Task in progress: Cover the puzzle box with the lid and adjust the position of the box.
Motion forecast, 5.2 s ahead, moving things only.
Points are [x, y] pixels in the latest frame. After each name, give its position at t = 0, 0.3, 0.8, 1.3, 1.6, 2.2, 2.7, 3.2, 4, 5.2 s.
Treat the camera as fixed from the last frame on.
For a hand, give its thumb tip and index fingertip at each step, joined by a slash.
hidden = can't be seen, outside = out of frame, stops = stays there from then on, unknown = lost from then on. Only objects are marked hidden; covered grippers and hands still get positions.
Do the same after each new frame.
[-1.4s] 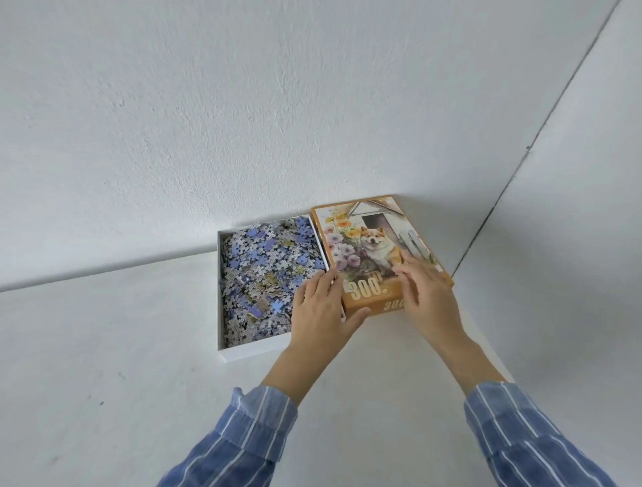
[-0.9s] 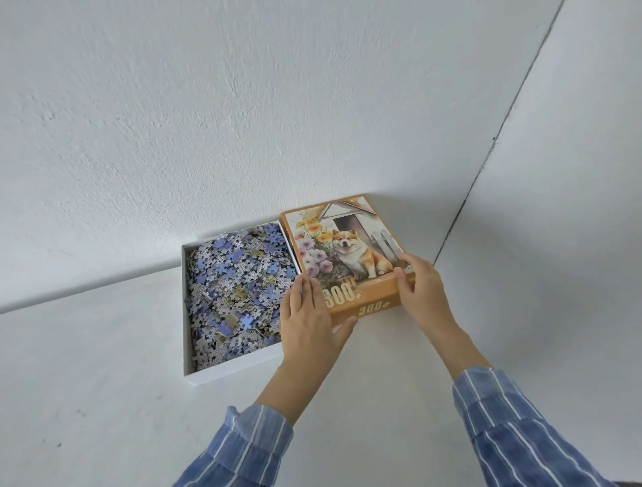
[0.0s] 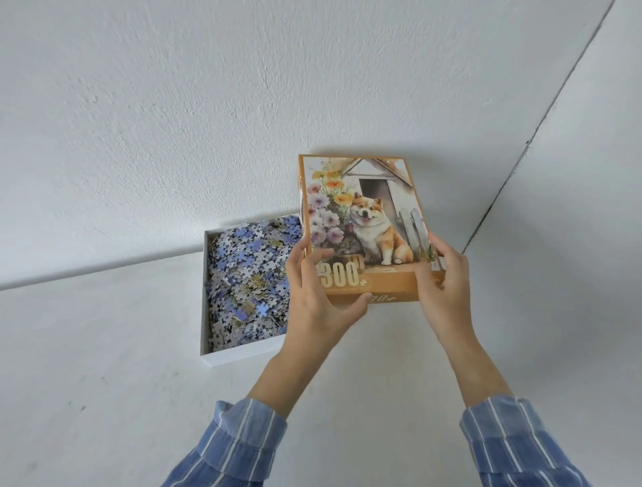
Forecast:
orange puzzle lid with dog picture: [365, 223] [302, 228] [250, 257] [242, 259] [244, 250] [251, 246] [253, 265] [254, 271] [255, 272] [260, 283]
left hand: [366, 296]/[331, 256] [306, 300]/[263, 258] [244, 324]/[200, 285] [200, 294]/[178, 279] [193, 288]/[184, 270] [204, 286]/[188, 260] [202, 293]/[195, 270] [204, 308]/[203, 291] [207, 311]/[202, 292] [228, 298]/[212, 271]
right hand: [421, 260]/[430, 233] [362, 259]/[369, 233] [308, 277]/[318, 253] [298, 271]/[307, 248] [293, 267]/[306, 241] [299, 267]/[310, 238] [299, 274]/[305, 253] [303, 283]/[312, 257] [307, 287]/[316, 259] [292, 284]/[298, 254]

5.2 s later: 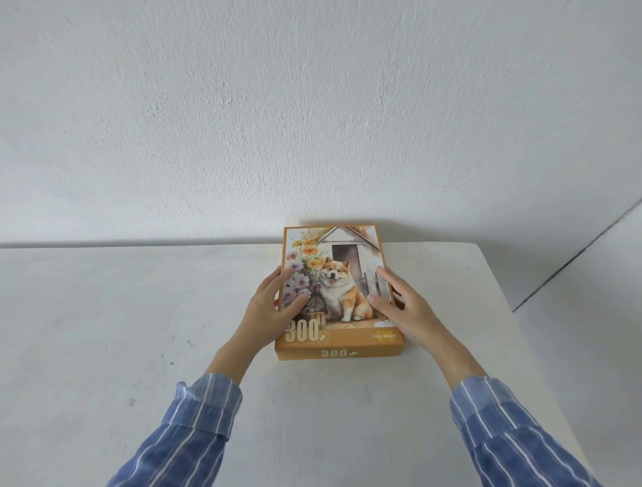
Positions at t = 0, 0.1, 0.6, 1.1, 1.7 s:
left hand: [306, 296]/[294, 266] [306, 295]/[293, 266] [308, 346]/[289, 292] [300, 349]/[285, 295] [302, 340]/[287, 286]
right hand: [369, 296]/[376, 266] [369, 295]/[375, 267] [367, 346]/[381, 290] [364, 348]/[380, 293] [363, 342]/[379, 285]

